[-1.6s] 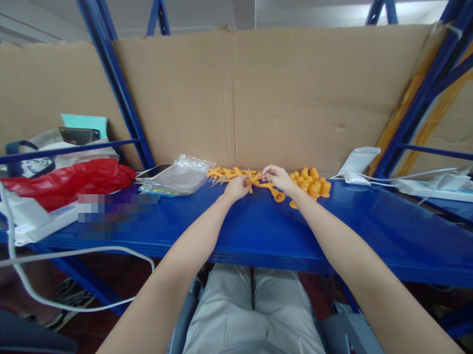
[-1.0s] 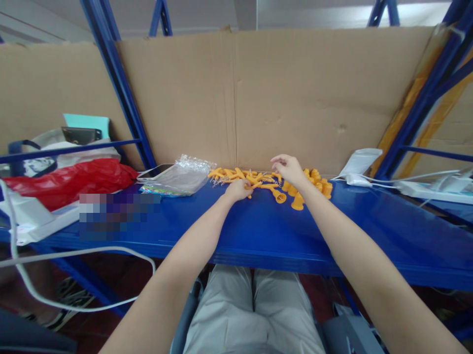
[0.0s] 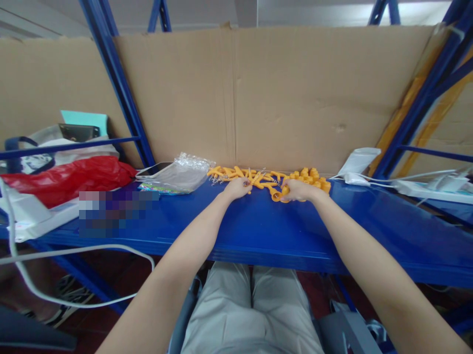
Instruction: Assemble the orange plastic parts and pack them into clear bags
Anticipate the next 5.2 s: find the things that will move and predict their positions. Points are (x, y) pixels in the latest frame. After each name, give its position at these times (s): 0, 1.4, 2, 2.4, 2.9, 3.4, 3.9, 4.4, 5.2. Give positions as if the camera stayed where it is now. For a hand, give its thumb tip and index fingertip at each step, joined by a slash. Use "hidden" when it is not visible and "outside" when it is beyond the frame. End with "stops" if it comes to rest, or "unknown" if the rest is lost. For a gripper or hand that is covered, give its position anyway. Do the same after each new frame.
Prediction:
orange plastic cone: (285, 191) (284, 184) (281, 182) (279, 181) (274, 180) stops
orange plastic stem: (250, 184) (257, 187) (262, 184) (264, 183) (259, 182) stops
left hand: (250, 186)/(250, 188) (252, 191)/(252, 189) (258, 188)/(258, 186) (258, 187)/(258, 183) (254, 185)/(254, 180) stops
right hand: (283, 200)/(280, 194) (285, 187)/(281, 184) (278, 186)/(270, 180) (277, 184)/(268, 177) (276, 185)/(274, 175) (274, 175)/(275, 178) (273, 183)/(275, 181) (272, 180)/(275, 186) (272, 176)/(281, 188)

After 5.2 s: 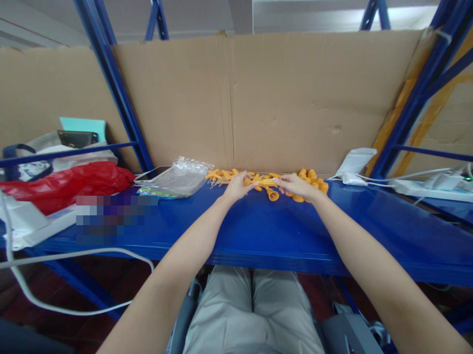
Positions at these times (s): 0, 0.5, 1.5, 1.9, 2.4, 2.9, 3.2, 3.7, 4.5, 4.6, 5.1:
right hand: (270, 178)/(279, 190) (270, 188)/(272, 181) (270, 182)/(279, 189) (271, 178)/(282, 187) (271, 182)/(273, 178) (271, 181)/(275, 183) (272, 172)/(276, 188) (271, 173)/(276, 188) (273, 171)/(276, 186) (273, 171)/(277, 186) (269, 172)/(272, 182)

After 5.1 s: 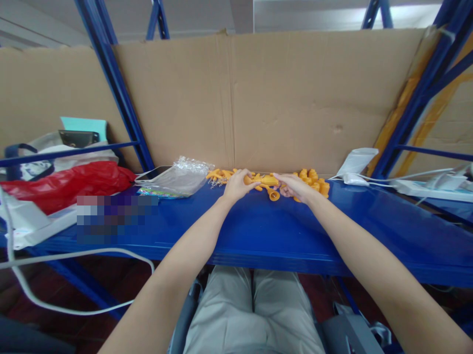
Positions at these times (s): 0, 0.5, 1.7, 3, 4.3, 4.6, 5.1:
orange plastic cone: (271, 181) (279, 177) (269, 189) (259, 192) stops
orange plastic stem: (256, 181) (267, 177) hidden hidden hidden hidden hidden
orange plastic cone: hidden hidden hidden hidden (282, 191) (280, 191) (280, 180)
left hand: (258, 182)/(251, 179) (260, 193)/(260, 181) (246, 180)/(245, 181) (252, 181)/(253, 185) (253, 182)/(253, 185) (252, 182)/(253, 185) (255, 187)/(253, 192)
right hand: (270, 172)/(273, 182) (269, 180)/(272, 175) (266, 197)/(261, 183) (264, 196)/(260, 192) (282, 188)/(281, 183) (278, 194)/(278, 186) (276, 184)/(277, 180)

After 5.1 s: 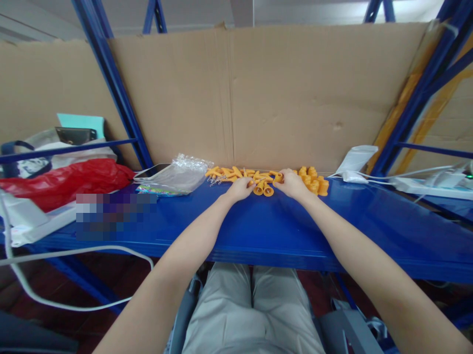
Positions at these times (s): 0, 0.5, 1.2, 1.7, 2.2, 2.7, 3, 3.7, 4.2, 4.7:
orange plastic cone: (279, 178) (282, 182) (280, 183) (280, 182) (279, 181) (276, 182) (274, 183) (269, 179) stops
orange plastic stem: hidden hidden (254, 196) (255, 185) (256, 184) stops
left hand: (254, 184)/(252, 190) (258, 189)/(260, 186) (255, 190)/(249, 196) (248, 189)/(251, 188) (249, 189)/(253, 187) (255, 182)/(257, 175) (257, 185)/(259, 178) (247, 182)/(251, 177) stops

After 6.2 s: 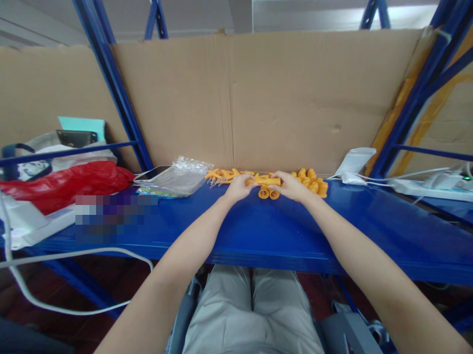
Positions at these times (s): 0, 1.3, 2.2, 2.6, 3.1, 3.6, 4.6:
right hand: (269, 186)/(268, 180) (268, 186)/(273, 186) (280, 168)/(282, 178) (284, 170)/(282, 180) (278, 172)/(279, 181) (279, 180)/(278, 177) (280, 185)/(278, 184)

